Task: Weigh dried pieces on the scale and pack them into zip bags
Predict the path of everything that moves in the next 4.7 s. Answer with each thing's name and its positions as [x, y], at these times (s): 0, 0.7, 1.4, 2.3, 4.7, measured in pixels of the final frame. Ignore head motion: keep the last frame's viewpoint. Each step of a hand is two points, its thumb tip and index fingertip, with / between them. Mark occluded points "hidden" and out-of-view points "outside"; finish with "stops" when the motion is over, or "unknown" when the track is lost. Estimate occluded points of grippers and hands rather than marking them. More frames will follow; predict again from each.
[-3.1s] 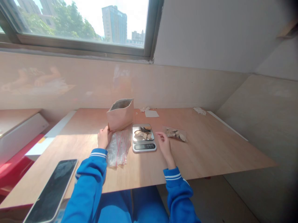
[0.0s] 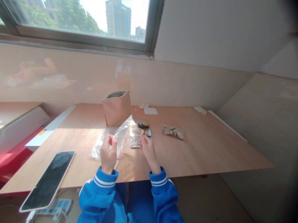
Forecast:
bunch of dried slices: [142, 129] [142, 129] [135, 127] [124, 127] [127, 131]
left hand: [115, 138]/[115, 145] [116, 127]/[119, 132] [117, 128]/[120, 123] [114, 127]/[118, 130] [118, 129]/[122, 123]
right hand: [141, 136]/[140, 144] [146, 137]/[144, 132] [135, 125]/[130, 122] [124, 121]/[125, 115] [124, 144]/[130, 129]

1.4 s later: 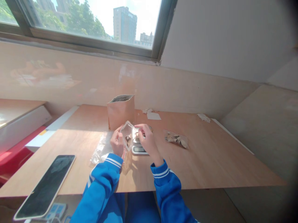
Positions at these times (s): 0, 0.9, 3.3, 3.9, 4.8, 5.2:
clear zip bag with red seal: [128, 136] [125, 135] [130, 136] [143, 151] [143, 155] [142, 156]
bunch of dried slices: [139, 133] [128, 133] [131, 137] [143, 154] [143, 157] [141, 159]
left hand: [121, 133]/[123, 128] [118, 132]/[121, 135] [122, 134]/[126, 128] [131, 138]/[130, 134] [130, 144]/[129, 147] [130, 147]/[131, 146]
right hand: [140, 131]/[134, 128] [129, 126]/[129, 120] [128, 151]/[134, 135] [159, 144]/[143, 145] [157, 148]/[156, 150] [160, 150]/[154, 148]

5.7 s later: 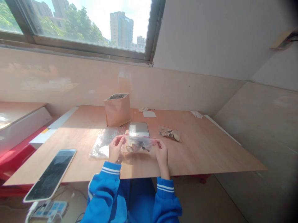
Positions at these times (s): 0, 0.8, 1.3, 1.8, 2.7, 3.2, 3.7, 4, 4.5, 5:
left hand: [125, 137]/[125, 137] [126, 139]/[125, 139] [126, 139]/[126, 139] [127, 139]/[127, 139] [131, 140]/[131, 140] [133, 142]/[132, 141] [136, 142]/[135, 142] [135, 142]/[134, 141] [138, 143]/[137, 143] [139, 143]/[138, 143]
right hand: [155, 140]/[151, 142] [150, 140]/[149, 140] [151, 140]/[148, 140] [151, 140]/[149, 141] [148, 141]/[147, 141] [145, 142]/[145, 142] [143, 143]/[143, 143] [143, 143]/[143, 143] [140, 143]/[140, 144] [140, 143]/[140, 144]

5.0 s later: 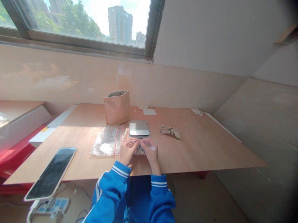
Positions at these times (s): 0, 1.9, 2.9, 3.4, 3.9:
brown paper pouch with red label: [117, 108] [116, 108] [124, 125] stops
clear zip bag with red seal: [140, 147] [175, 138] [172, 130] stops
bunch of dried slices: [140, 150] [173, 139] [171, 131] stops
left hand: [140, 142]/[139, 141] [115, 123]/[111, 119] [112, 124]/[114, 119] stops
right hand: [140, 141]/[141, 142] [166, 140]/[174, 134] [124, 127]/[123, 123] unknown

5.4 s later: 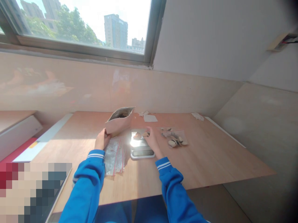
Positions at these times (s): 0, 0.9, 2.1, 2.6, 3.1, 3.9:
brown paper pouch with red label: [120, 122] [120, 122] [124, 134] [123, 131] stops
handful of dark dried slices: hidden hidden hidden [125, 137] [145, 134] [142, 137]
right hand: [145, 136]/[146, 128] [142, 127]/[142, 128] [119, 127]/[118, 129] [128, 137]/[123, 142] [148, 134]/[153, 135] [141, 139]/[141, 141]

